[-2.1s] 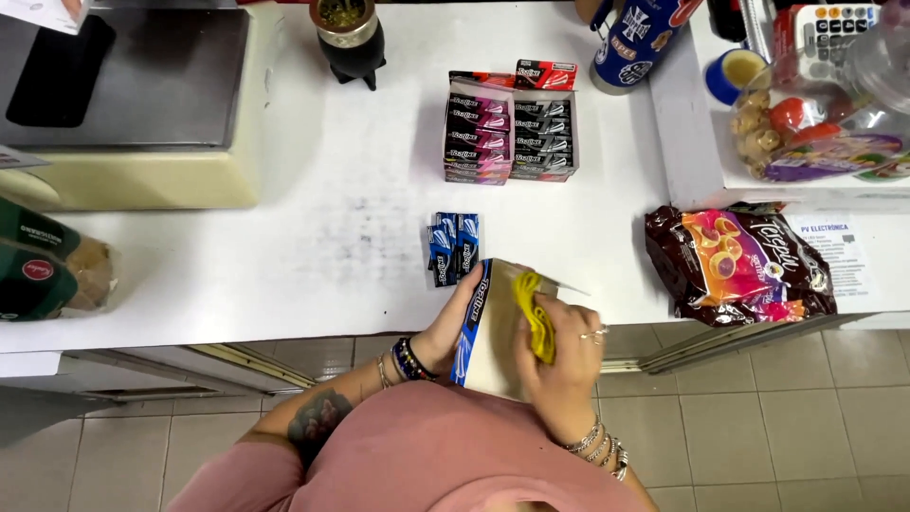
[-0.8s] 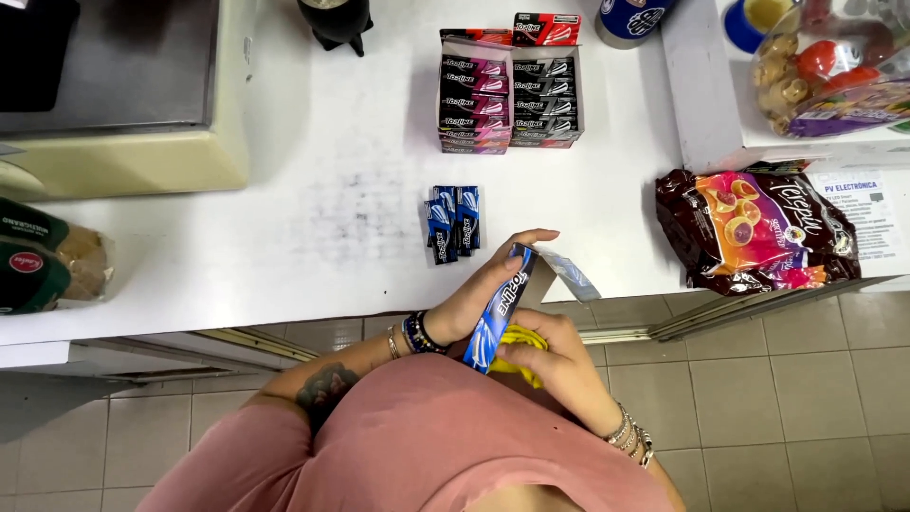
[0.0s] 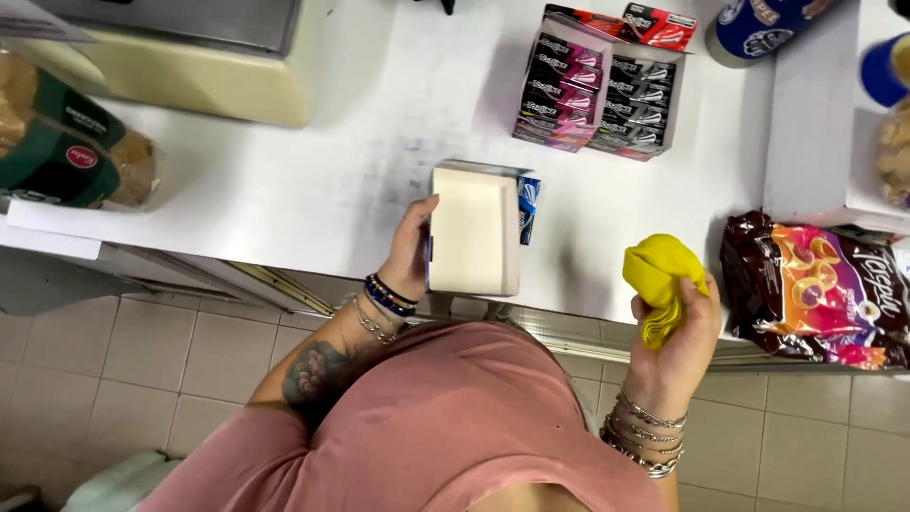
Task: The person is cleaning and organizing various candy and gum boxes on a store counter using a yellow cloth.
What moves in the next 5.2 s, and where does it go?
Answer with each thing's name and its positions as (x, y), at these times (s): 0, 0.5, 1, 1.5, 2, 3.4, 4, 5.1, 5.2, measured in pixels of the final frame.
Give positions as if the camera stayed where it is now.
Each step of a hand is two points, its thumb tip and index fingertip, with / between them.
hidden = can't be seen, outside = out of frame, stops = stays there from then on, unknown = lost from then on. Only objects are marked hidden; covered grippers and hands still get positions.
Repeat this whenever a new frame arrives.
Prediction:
yellow cloth: (663, 282) (600, 222) (583, 215) (519, 265) (525, 260) (535, 248) (529, 248) (539, 210) (531, 228)
blue cardboard gum box: (473, 230) (410, 185) (412, 178) stops
blue gum pack: (492, 210) (492, 210) (493, 213) (493, 253) (494, 309) (408, 166) (408, 163) (401, 134) (401, 134)
blue gum pack: (528, 206) (528, 206) (528, 206) (528, 206) (528, 206) (528, 206) (528, 206) (507, 193) (519, 191)
left hand: (441, 189)/(474, 197) (386, 173)/(354, 142) (493, 251)/(504, 185) (509, 256)/(518, 186) (494, 321)/(528, 252) (391, 191)/(398, 156) (410, 208)/(423, 191) (524, 230)/(520, 143) (523, 236)/(528, 149)
right hand: (687, 280)/(685, 269) (612, 218)/(619, 198) (599, 259)/(599, 191) (495, 284)/(504, 231) (490, 255)/(496, 247) (528, 251)/(525, 232) (520, 254)/(518, 240) (542, 221)/(533, 183) (510, 243)/(509, 207)

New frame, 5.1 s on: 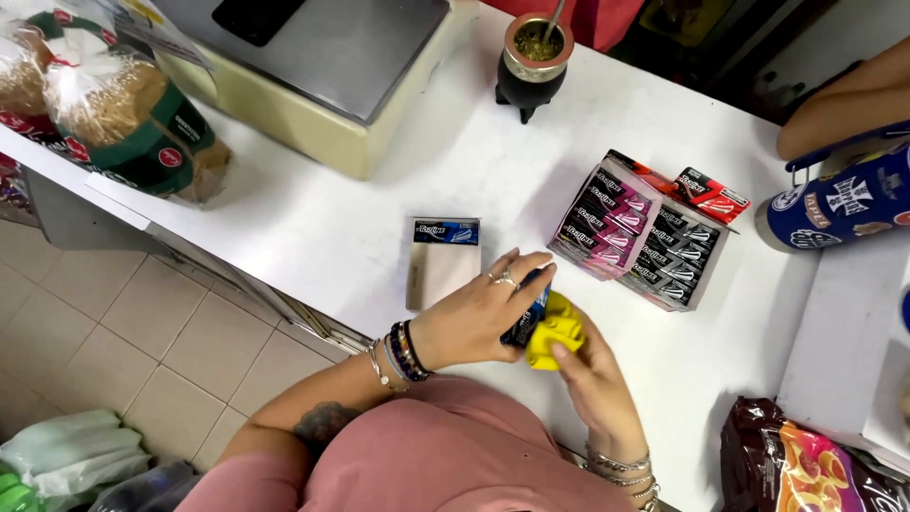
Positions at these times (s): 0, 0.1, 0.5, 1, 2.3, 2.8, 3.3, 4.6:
yellow cloth: (555, 334) (541, 349) (541, 334) (539, 350) (529, 350) (518, 356) (513, 358) (609, 337)
blue gum pack: (528, 313) (540, 317) (513, 371) (495, 376) (453, 264) (457, 254) (458, 240) (454, 235)
left hand: (534, 353)/(553, 274) (531, 359)/(559, 285) (509, 386)/(559, 314) (491, 409)/(528, 321) (451, 284)/(448, 261) (436, 277)/(463, 256) (436, 271)/(478, 255) (503, 339)/(540, 288)
right hand: (553, 348)/(556, 305) (517, 358)/(527, 320) (518, 335)/(513, 310) (532, 337)/(503, 316) (513, 339)/(518, 337) (500, 344)/(506, 338) (495, 350)/(501, 341) (617, 333)/(617, 321)

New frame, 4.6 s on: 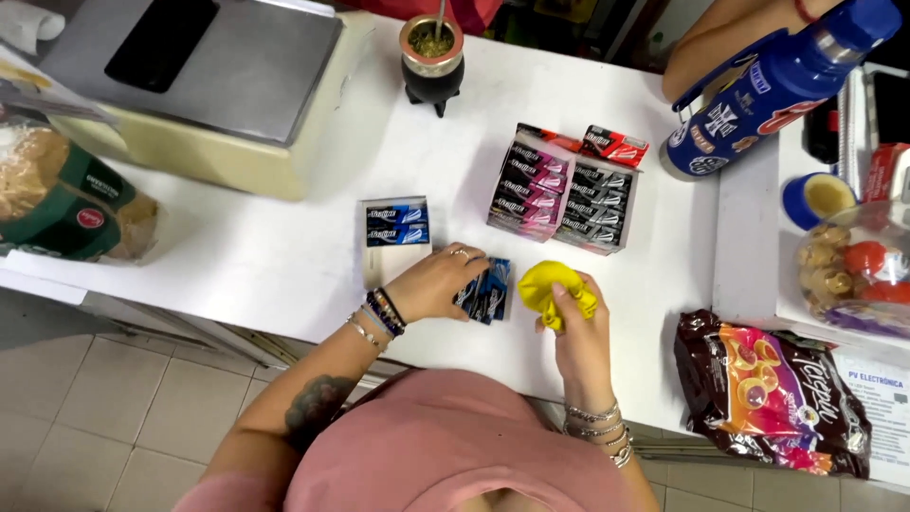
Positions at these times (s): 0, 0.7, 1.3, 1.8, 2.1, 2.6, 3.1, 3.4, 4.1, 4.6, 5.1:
yellow cloth: (555, 292) (463, 371) (432, 334) (385, 352) (428, 382) (525, 353) (535, 380) (555, 367) (583, 361) (875, 327) (572, 293)
blue gum pack: (475, 286) (458, 329) (403, 369) (376, 320) (416, 353) (490, 394) (489, 382) (388, 314) (400, 254) stops
blue gum pack: (492, 292) (492, 292) (492, 292) (492, 292) (492, 292) (492, 292) (492, 292) (492, 292) (492, 292) (495, 279) (529, 298)
left hand: (465, 320)/(487, 265) (460, 395)/(484, 318) (414, 400)/(437, 316) (386, 371)/(404, 295) (407, 408)/(452, 334) (493, 424)/(505, 341) (489, 396)/(492, 358) (377, 321)/(381, 293) (401, 270)/(401, 248) (492, 314)/(503, 269) (524, 326)/(542, 252)
right hand: (559, 285)/(559, 276) (443, 372)/(455, 340) (420, 322)/(427, 301) (365, 358)/(382, 321) (409, 383)/(418, 344) (506, 353)/(513, 322) (521, 383)/(526, 350) (546, 367)/(551, 349) (579, 357)/(588, 341) (882, 386)/(901, 321) (571, 301)/(577, 266)

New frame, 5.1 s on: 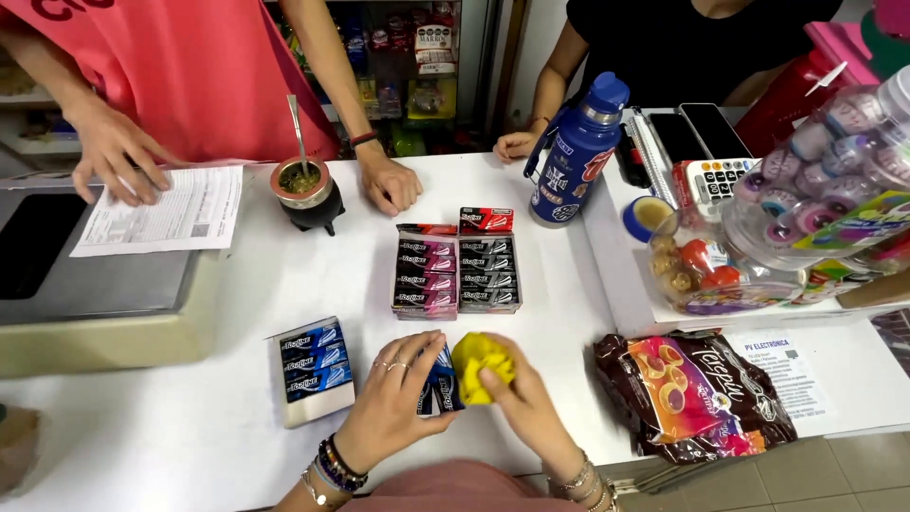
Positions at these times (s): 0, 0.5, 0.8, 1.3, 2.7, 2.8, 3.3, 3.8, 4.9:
yellow cloth: (482, 367) (477, 386) (472, 396) (455, 399) (447, 411) (448, 412) (468, 404) (465, 394) (446, 401)
blue gum pack: (445, 385) (471, 434) (461, 438) (320, 413) (331, 405) (330, 406) (330, 400) (319, 404) (319, 404)
blue gum pack: (428, 395) (428, 395) (428, 395) (428, 395) (428, 395) (428, 395) (428, 395) (422, 372) (449, 440)
left hand: (453, 413)/(440, 340) (475, 456)/(486, 385) (461, 466)/(477, 394) (346, 448)/(326, 363) (334, 427)/(323, 386) (335, 429)/(325, 390) (337, 425)/(326, 393) (426, 410)/(424, 351) (457, 472)/(454, 373)
right hand: (481, 376)/(480, 339) (474, 399)/(462, 354) (478, 412)/(456, 355) (498, 377)/(501, 343) (486, 408)/(484, 381) (486, 408)/(484, 382) (485, 410)/(481, 383) (481, 399)/(480, 371) (454, 396)/(448, 384)

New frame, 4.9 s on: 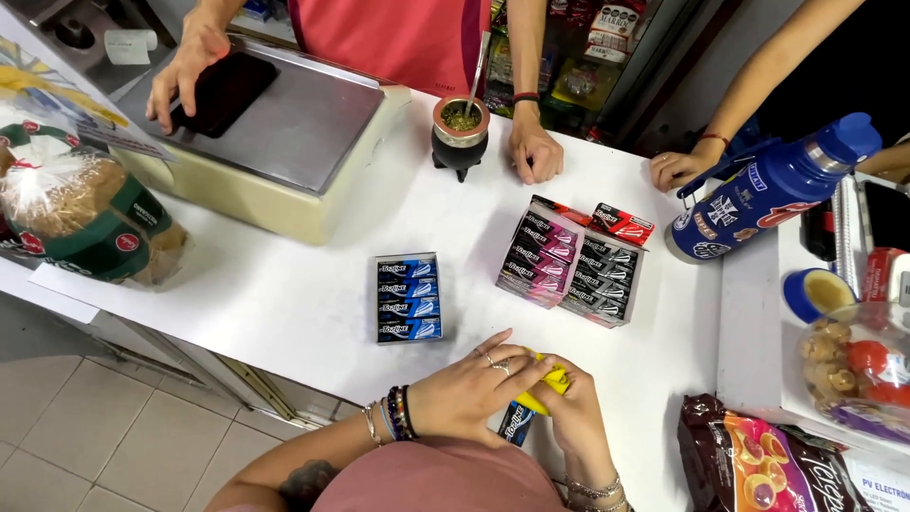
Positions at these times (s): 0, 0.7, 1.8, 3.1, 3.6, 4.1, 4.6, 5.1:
yellow cloth: (545, 384) (550, 391) (554, 382) (597, 375) (597, 375) (597, 375) (597, 375) (500, 425)
blue cardboard gum box: (408, 297) (408, 297) (408, 297) (441, 330) (463, 313) (539, 255) stops
pink gum box: (540, 255) (540, 255) (540, 255) (544, 259) (596, 288) (605, 281) stops
blue gum pack: (407, 269) (407, 269) (407, 269) (455, 292) (475, 280) (549, 233) stops
blue gum pack: (407, 289) hidden hidden (446, 316) (466, 307) hidden hidden hidden
blue gum pack: (408, 309) (408, 309) (408, 309) (439, 341) (460, 328) (534, 270) stops
blue gum pack: (408, 330) (408, 330) (408, 330) (430, 367) (451, 352) (526, 289) stops
blue gum pack: (518, 420) (406, 288) (411, 288) (450, 307) (470, 296) (543, 246) stops
left hand: (512, 452)/(552, 361) (377, 313)/(406, 287) (396, 298)/(399, 276) (396, 308)/(414, 301) (440, 284)/(450, 278) (515, 262)/(515, 237) (481, 295)/(482, 281) (442, 454)/(442, 427)
right hand: (527, 381)/(525, 367) (561, 394)/(556, 371) (568, 391)/(579, 365) (552, 311)/(561, 300) (599, 344)/(617, 349) (616, 333)/(627, 330) (611, 361)/(625, 356) (499, 421)/(505, 383)

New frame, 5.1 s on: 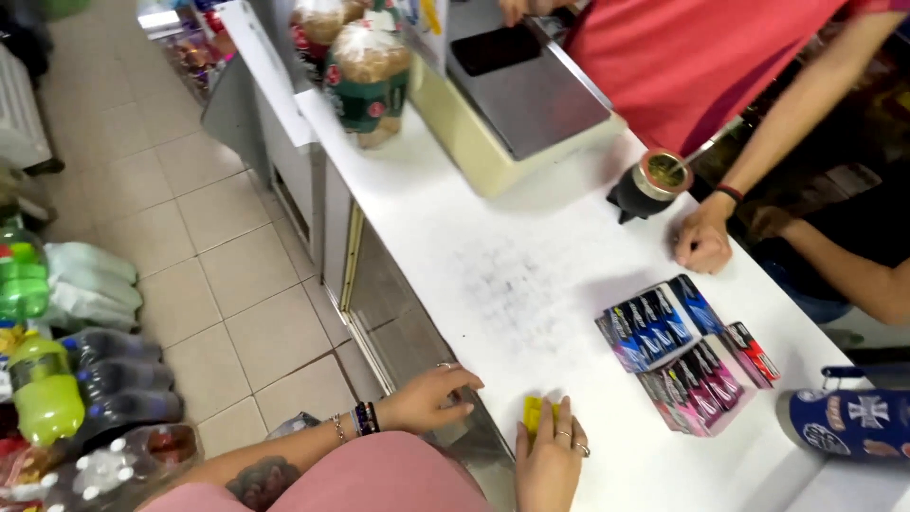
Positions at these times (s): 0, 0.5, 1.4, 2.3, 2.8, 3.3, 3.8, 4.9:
yellow cloth: (540, 415) (135, 345) outside outside outside outside outside outside
left hand: (470, 406)/(482, 388) (218, 363)/(235, 336) outside outside outside outside outside outside
right hand: (520, 423)/(546, 399) (250, 342)/(253, 330) outside outside outside outside outside outside

